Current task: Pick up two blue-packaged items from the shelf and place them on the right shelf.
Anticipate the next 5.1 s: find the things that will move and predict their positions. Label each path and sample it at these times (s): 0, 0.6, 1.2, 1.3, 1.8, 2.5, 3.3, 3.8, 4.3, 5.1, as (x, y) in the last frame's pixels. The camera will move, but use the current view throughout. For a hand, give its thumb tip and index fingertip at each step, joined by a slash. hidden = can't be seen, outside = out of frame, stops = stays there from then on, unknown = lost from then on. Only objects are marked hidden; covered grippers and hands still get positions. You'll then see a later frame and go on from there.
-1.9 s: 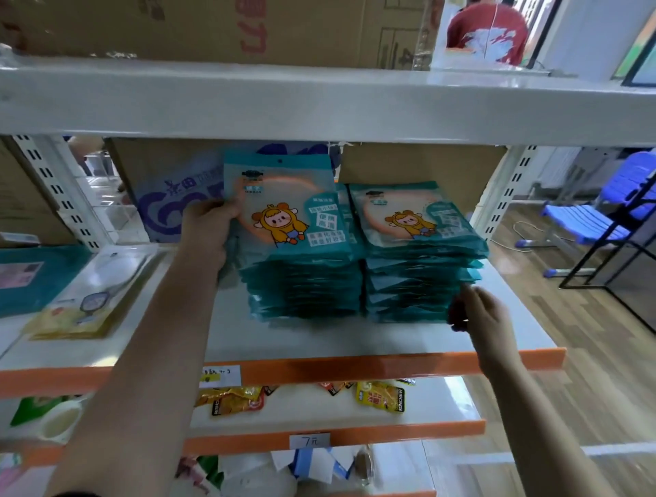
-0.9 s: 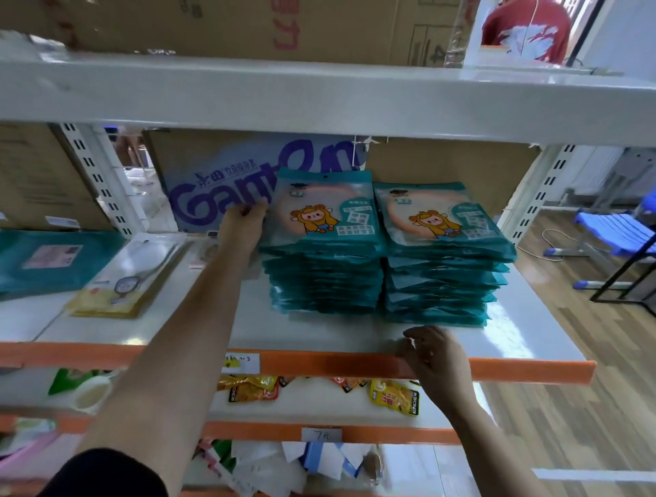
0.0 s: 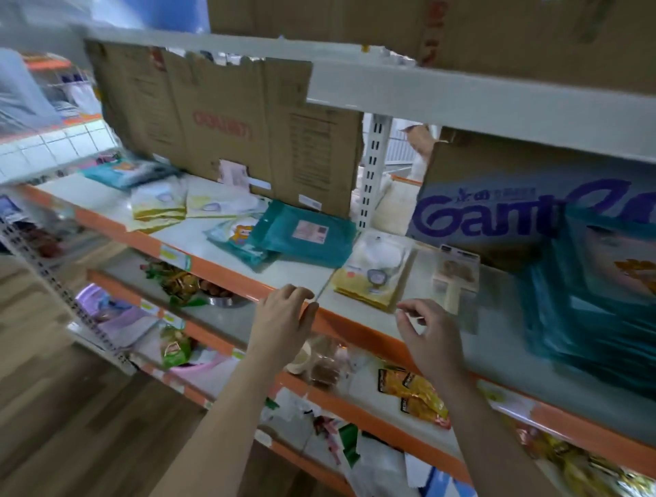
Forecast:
teal packet with orange cat-ear mirror: (304, 235) (304, 235) (308, 232) (307, 231) (314, 195) (327, 238) (341, 264) (447, 305) outside outside
teal packet with yellow round mirror: (238, 239) (238, 239) (238, 239) (238, 239) (266, 236) (264, 243) (267, 217) (348, 239) (463, 272) (588, 282)
left hand: (314, 302)/(310, 298) (246, 260)/(248, 264) (234, 230)/(235, 233) (234, 226)/(235, 228) (253, 228)/(243, 215) (247, 229)/(233, 226) (236, 194)/(238, 204) (309, 220)/(313, 228) (425, 251)/(424, 259) (557, 266)/(571, 275)
right hand: (399, 313)/(395, 307) (312, 257)/(313, 251) (294, 252)/(300, 244) (295, 246)/(300, 244) (323, 184)/(323, 192) (342, 224)/(340, 227) (362, 263)/(363, 263) (503, 326)/(493, 323) outside outside

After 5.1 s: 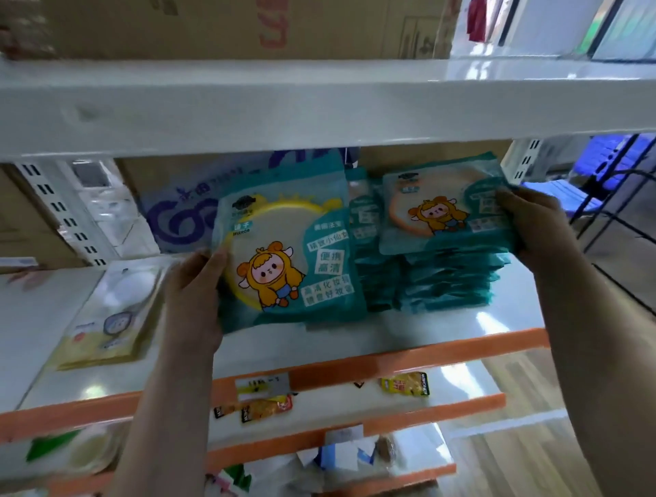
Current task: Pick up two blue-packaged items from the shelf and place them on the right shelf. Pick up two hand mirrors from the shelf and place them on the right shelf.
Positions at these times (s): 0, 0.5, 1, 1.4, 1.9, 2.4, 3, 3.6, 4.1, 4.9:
teal packet with yellow round mirror: (289, 244) (316, 260) (322, 249) (323, 213) (335, 209) (335, 209) (320, 208) stops
left hand: (227, 251)/(238, 256) (256, 268)/(266, 265) (256, 256)/(266, 254) (264, 220)/(275, 224) (306, 200)/(295, 200) (312, 196)/(279, 203) (235, 298)/(236, 300) outside outside outside
right hand: (498, 191)/(487, 191) (484, 185)/(489, 182) (488, 195)/(488, 195) (517, 240)/(511, 261) (422, 338)/(420, 339) (425, 339)/(419, 338) (351, 343)/(347, 342) (71, 418)/(71, 415) outside outside

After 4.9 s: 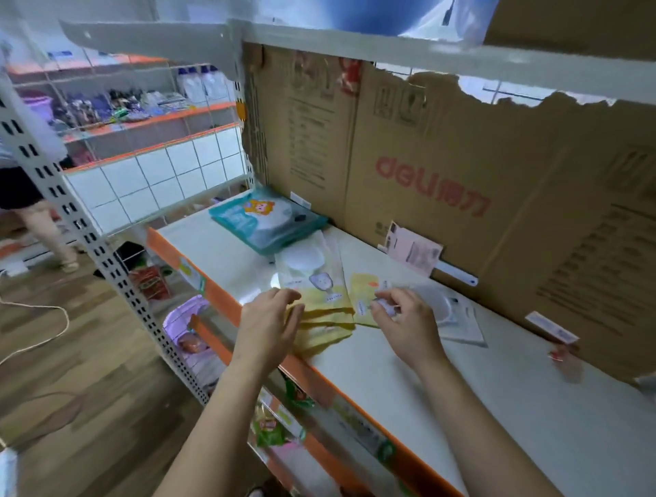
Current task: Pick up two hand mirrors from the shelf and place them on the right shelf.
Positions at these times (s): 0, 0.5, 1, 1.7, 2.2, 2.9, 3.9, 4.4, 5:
green hand mirror in yellow-white packet: (312, 275) (305, 273) (335, 287) (387, 335) (437, 377) outside outside outside hidden
yellow bear-ear hand mirror in yellow-white packet: (324, 316) (324, 316) (324, 316) (333, 289) (363, 297) outside outside outside outside
left hand: (300, 303)/(297, 300) (261, 263)/(266, 262) (283, 269)/(276, 277) (325, 266)/(308, 267) (354, 263)/(356, 265) (579, 481)/(572, 491) (610, 453)/(607, 458) outside outside
right hand: (374, 305)/(375, 298) (287, 272)/(326, 269) (344, 271)/(354, 274) (396, 321)/(407, 315) (467, 370)/(466, 365) outside outside outside outside

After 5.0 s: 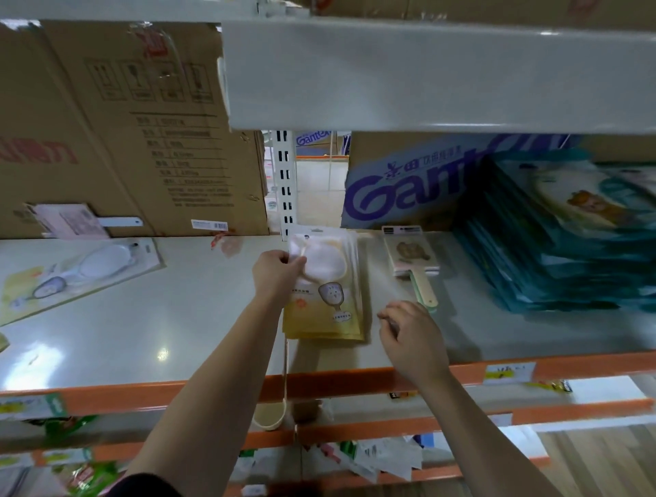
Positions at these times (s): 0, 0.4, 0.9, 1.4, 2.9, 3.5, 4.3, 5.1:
white hand mirror in yellow-white packet: (77, 276) (77, 276) (77, 276) (77, 276) (80, 302) (91, 305) (128, 297) (317, 285)
yellow bear-ear hand mirror in yellow-white packet: outside outside outside outside outside outside (31, 324) (192, 324)
left hand: (303, 257)/(300, 271) (306, 260)/(298, 267) (283, 273)/(280, 270) (170, 304)/(168, 296) outside outside outside (168, 308)/(171, 306)
right hand: (385, 319)/(377, 315) (384, 319)/(378, 317) (383, 312)/(376, 298) (258, 294)/(253, 284) (111, 278)/(140, 266) (85, 310)/(132, 263) (159, 269)/(160, 273) (329, 260)/(340, 264)

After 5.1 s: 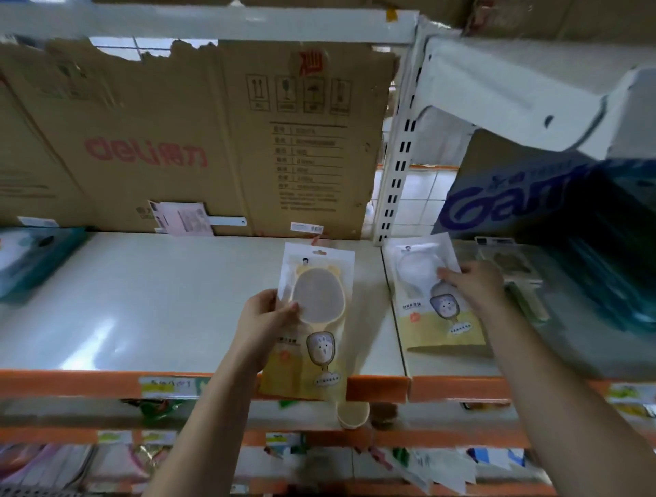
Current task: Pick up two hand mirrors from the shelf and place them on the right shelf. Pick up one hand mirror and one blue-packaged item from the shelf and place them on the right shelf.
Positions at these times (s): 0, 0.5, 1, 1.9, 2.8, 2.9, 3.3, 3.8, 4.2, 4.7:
yellow bear-ear hand mirror in yellow-white packet: (311, 322) (343, 323) (428, 285) (431, 290) (433, 289) (427, 286) stops
left hand: (295, 306)/(298, 304) (327, 306)/(328, 307) (409, 266)/(413, 268) (416, 268)/(402, 273) (405, 268)/(382, 264) (392, 270)/(376, 268) (288, 282)/(279, 279) (116, 278)/(115, 275) (61, 291)/(69, 289) (61, 287)/(69, 288)
right hand: (436, 268)/(444, 273) (447, 274)/(457, 280) (489, 332)/(481, 323) (493, 332)/(486, 328) (510, 327)/(493, 313) (506, 314)/(490, 302) (374, 277)/(365, 267) (222, 243)/(223, 236) (191, 216)/(194, 206) (185, 223)/(187, 223)

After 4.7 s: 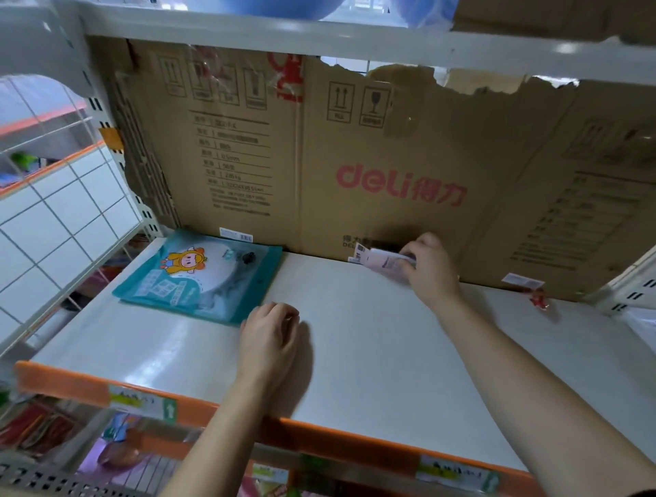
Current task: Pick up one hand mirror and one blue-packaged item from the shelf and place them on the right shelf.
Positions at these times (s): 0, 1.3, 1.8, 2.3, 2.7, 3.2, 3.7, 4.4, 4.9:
square hand mirror with pink card and pale blue handle: (384, 260) (383, 312) (383, 316) (402, 322) (498, 350) outside outside outside outside
teal packet with pale blue round mirror: (201, 275) (231, 291) (253, 297) (269, 322) (352, 312) (591, 378) outside outside outside
left hand: (296, 320)/(296, 320) (291, 313)/(272, 313) (231, 269)/(222, 257) (240, 285)/(228, 290) (328, 294)/(330, 288) (593, 373)/(582, 369) outside outside outside
right hand: (403, 262)/(403, 261) (368, 313)/(395, 301) (369, 316)/(390, 304) (404, 314)/(411, 307) (515, 349)/(517, 341) outside outside outside outside

